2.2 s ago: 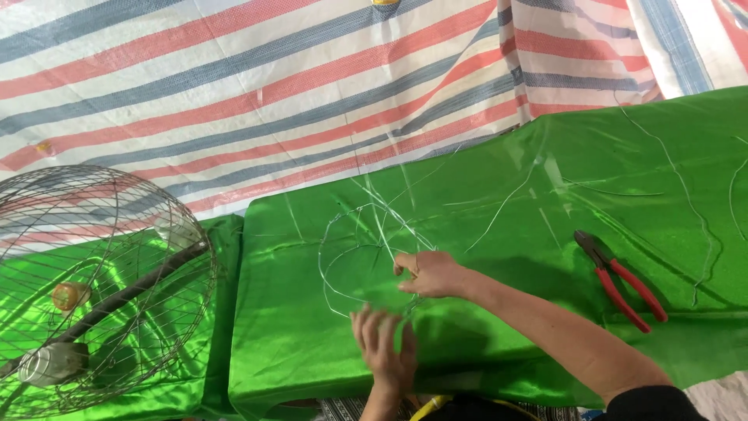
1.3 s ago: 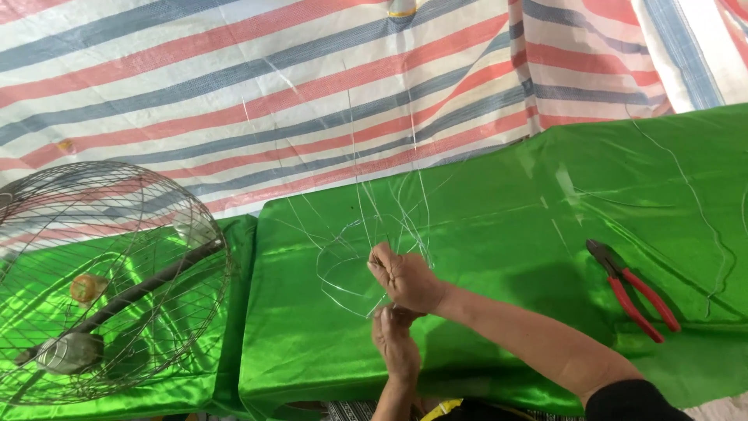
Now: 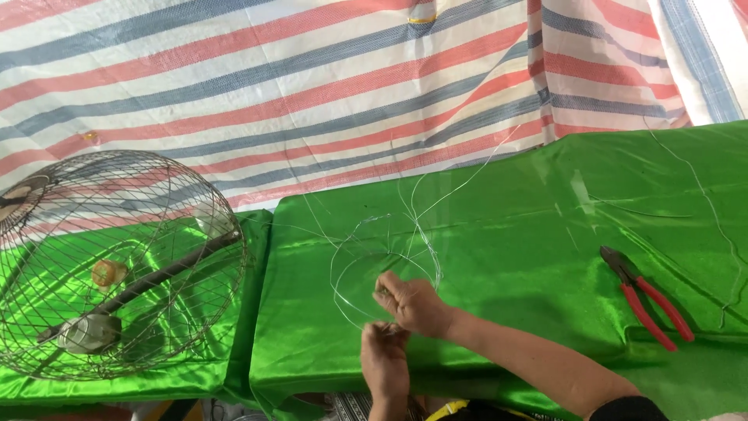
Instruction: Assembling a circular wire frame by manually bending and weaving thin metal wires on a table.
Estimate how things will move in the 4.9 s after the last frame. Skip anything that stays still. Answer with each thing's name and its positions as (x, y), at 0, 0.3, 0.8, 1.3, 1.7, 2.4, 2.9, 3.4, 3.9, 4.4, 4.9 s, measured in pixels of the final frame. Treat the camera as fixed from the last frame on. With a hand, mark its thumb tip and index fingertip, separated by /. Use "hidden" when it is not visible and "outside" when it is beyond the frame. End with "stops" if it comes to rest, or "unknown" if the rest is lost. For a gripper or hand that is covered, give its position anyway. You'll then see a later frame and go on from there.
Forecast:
circular wire frame with long loose ends: (386, 267) (388, 267) (389, 267) (396, 271) (398, 273) (400, 276) (398, 280) (400, 279) (407, 281) (405, 285) (398, 290)
left hand: (370, 329)/(392, 327) (365, 326)/(387, 324) (376, 327)/(385, 326) (379, 327)/(392, 325) (388, 327)/(395, 332) (389, 333)/(400, 334) (397, 336)/(405, 337) (386, 332)/(401, 334) (377, 333)/(388, 331) (373, 338)/(382, 333) (361, 347)/(375, 338)
right hand: (378, 294)/(386, 298) (383, 287)/(390, 291) (383, 283)/(386, 289) (390, 303)/(391, 312) (399, 320)/(386, 315) (397, 303)/(401, 302) (395, 304)/(402, 307) (402, 314)/(403, 293) (500, 333)/(494, 324) (453, 323)/(440, 299) (433, 317)/(425, 293)

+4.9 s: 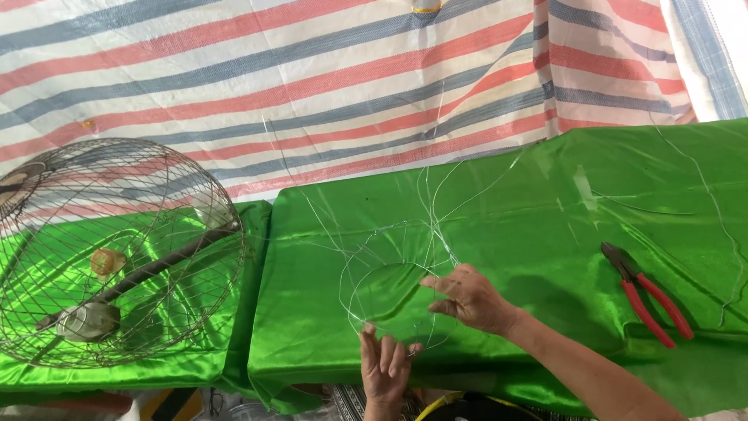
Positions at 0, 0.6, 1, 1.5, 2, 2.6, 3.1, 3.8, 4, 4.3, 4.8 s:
circular wire frame with long loose ends: (397, 282) (397, 289) (397, 288) (409, 296) (412, 293) (413, 291) (419, 297) (418, 297) (416, 295) stops
left hand: (360, 338)/(373, 329) (351, 333)/(362, 323) (352, 337)/(366, 324) (374, 354)/(364, 341) (381, 336)/(376, 334) (365, 326)/(371, 333) (362, 330)/(371, 335) (364, 329)/(373, 333) (363, 329)/(373, 332) (367, 326)/(362, 330) (424, 262)/(428, 254)
right hand: (432, 309)/(424, 285) (490, 276)/(480, 273) (456, 295)/(454, 258) (462, 301)/(463, 268) (470, 304)/(464, 276) (475, 299)/(467, 279) (478, 294)/(473, 286) (477, 277)/(469, 245) (466, 267)/(471, 234) (456, 269)/(465, 226) (450, 279)/(452, 225)

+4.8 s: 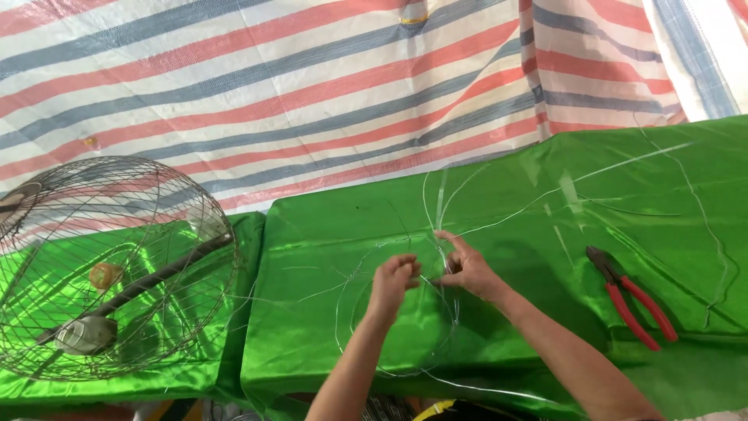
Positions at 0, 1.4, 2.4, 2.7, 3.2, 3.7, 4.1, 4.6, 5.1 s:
circular wire frame with long loose ends: (397, 304) (406, 299) (409, 304) (409, 303) (416, 304) (420, 302) (423, 258) stops
left hand: (410, 272)/(415, 263) (399, 239)/(408, 246) (369, 360)/(347, 333) (394, 368)/(358, 313) (394, 357)/(349, 308) (346, 327)/(325, 294) (336, 259)/(343, 240) (401, 304)/(383, 264) (388, 287)/(394, 291)
right hand: (436, 288)/(437, 234) (454, 287)/(425, 242) (452, 280)/(437, 233) (456, 280)/(434, 240) (460, 283)/(437, 249) (461, 272)/(443, 235) (465, 237)/(453, 196) (473, 244)/(472, 205) (468, 245)/(469, 215)

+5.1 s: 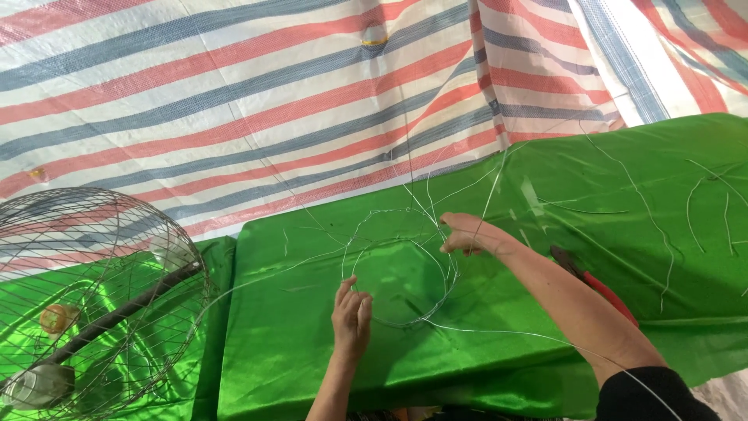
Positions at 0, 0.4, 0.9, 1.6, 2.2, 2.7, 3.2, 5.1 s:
left hand: (366, 300)/(373, 304) (355, 297)/(361, 311) (359, 292)/(351, 286) (341, 280)/(329, 265) (344, 270)/(363, 259) (338, 275)/(361, 264) (336, 287)/(350, 280) unknown
right hand: (441, 252)/(440, 224) (434, 237)/(432, 210) (433, 225)/(438, 228) (441, 241)/(434, 219) (429, 214)/(432, 233) (443, 260)/(440, 212) (519, 229)/(519, 213) (704, 268)/(698, 263)

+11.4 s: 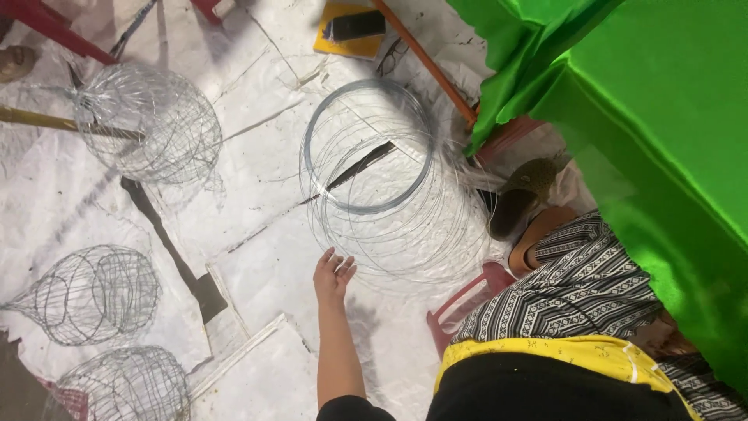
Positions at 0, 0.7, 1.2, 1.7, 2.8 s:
long loosely coiled silver wire: (397, 216) (396, 215) (400, 224) (417, 222) (445, 213)
left hand: (336, 258)/(332, 249) (332, 244)/(326, 236) (369, 225)/(365, 221) (399, 227)/(392, 225) (426, 214)/(419, 187)

